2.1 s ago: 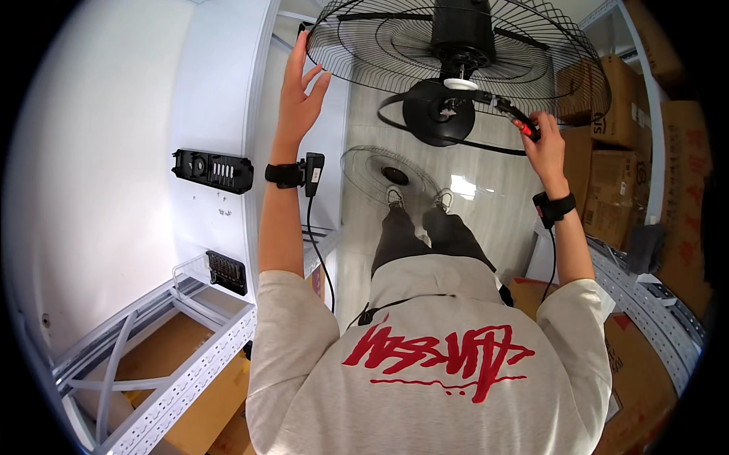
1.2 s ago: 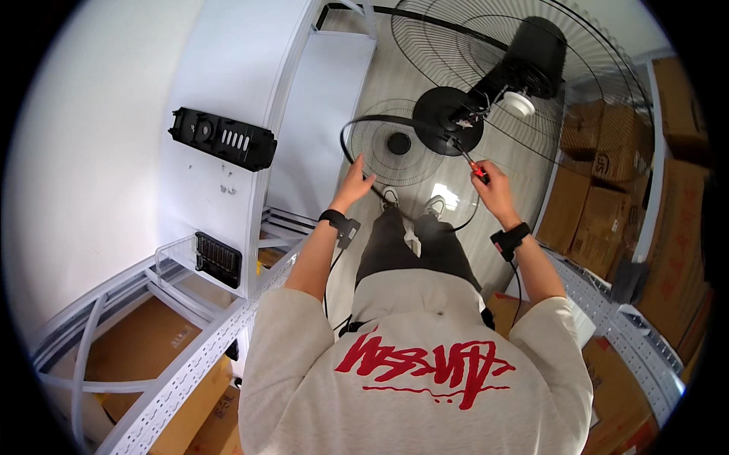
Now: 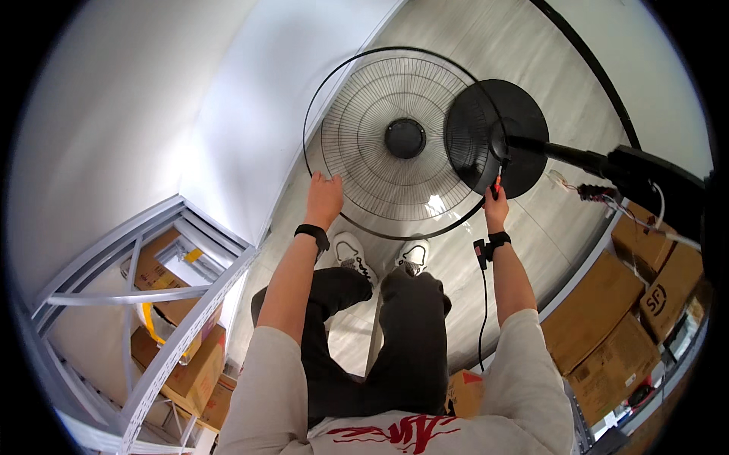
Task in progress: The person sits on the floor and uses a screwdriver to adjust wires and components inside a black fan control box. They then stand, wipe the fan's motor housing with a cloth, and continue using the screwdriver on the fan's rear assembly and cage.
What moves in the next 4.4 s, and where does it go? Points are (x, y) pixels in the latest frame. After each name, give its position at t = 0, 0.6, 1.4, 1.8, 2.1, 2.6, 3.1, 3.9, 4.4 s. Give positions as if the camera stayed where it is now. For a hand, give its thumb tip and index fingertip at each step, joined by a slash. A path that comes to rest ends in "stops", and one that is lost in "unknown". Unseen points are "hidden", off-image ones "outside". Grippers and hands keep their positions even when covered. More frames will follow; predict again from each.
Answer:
round wire front fan grille: (404, 138) (401, 139) (422, 172) (422, 203) (403, 251) hidden hidden hidden hidden
black fan rim ring: (404, 143) (398, 138) (423, 178) (447, 239) outside hidden hidden hidden hidden
red and black screwdriver: (498, 183) (482, 182) (509, 240) (506, 266) (485, 277) hidden hidden hidden hidden
left hand: (333, 187)/(333, 186) (334, 185)/(312, 181) (328, 213)/(316, 198) (261, 440)/(192, 413) unknown
right hand: (487, 186)/(489, 188) (472, 179)/(474, 181) (489, 246)/(493, 239) (491, 278)/(487, 280) (463, 293)/(459, 302) (601, 360)/(544, 359) unknown

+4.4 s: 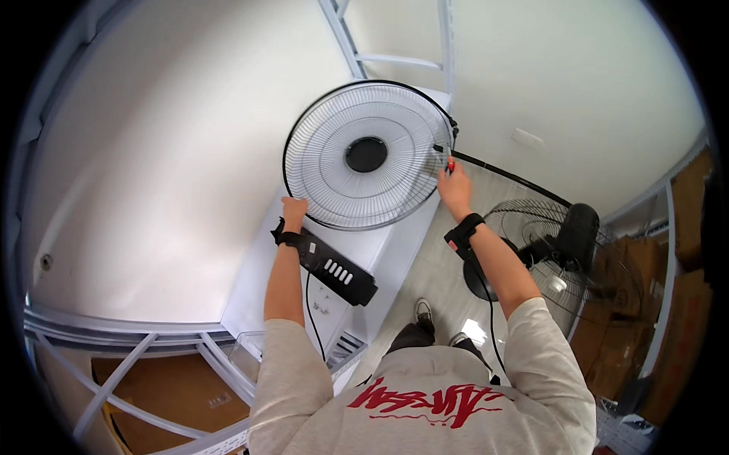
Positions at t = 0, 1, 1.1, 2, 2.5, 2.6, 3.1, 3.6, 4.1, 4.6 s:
red and black screwdriver: (450, 165) (607, 344) (605, 344) (560, 295) (563, 288) (565, 287) (548, 283) (548, 287) (557, 292) (576, 282)
black pedestal fan with rear cage: (573, 242) (573, 242) (566, 244) (582, 255) (582, 255) (582, 255) (582, 255) (580, 256) (583, 260) (594, 252)
round white plastic fan part: (556, 285) (556, 285) (556, 285) (548, 278) (556, 280) (557, 278) (541, 277) (554, 280) (563, 284) (581, 277)
left hand: (306, 199)/(291, 200) (518, 223)/(523, 181) (519, 216)/(519, 176) (551, 267)/(550, 275) (555, 274)/(549, 274) (550, 280)/(548, 272) (535, 226)/(544, 193) (529, 226)/(542, 199) (537, 241)/(553, 217) (550, 253)/(571, 229)
right hand: (444, 171)/(453, 167) (598, 333)/(598, 335) (598, 335)/(597, 336) (554, 291)/(557, 283) (547, 282)/(564, 278) (552, 281)/(570, 278) (537, 281)/(560, 278) (544, 281)/(565, 280) (552, 287)/(572, 282) (570, 278)/(591, 269)

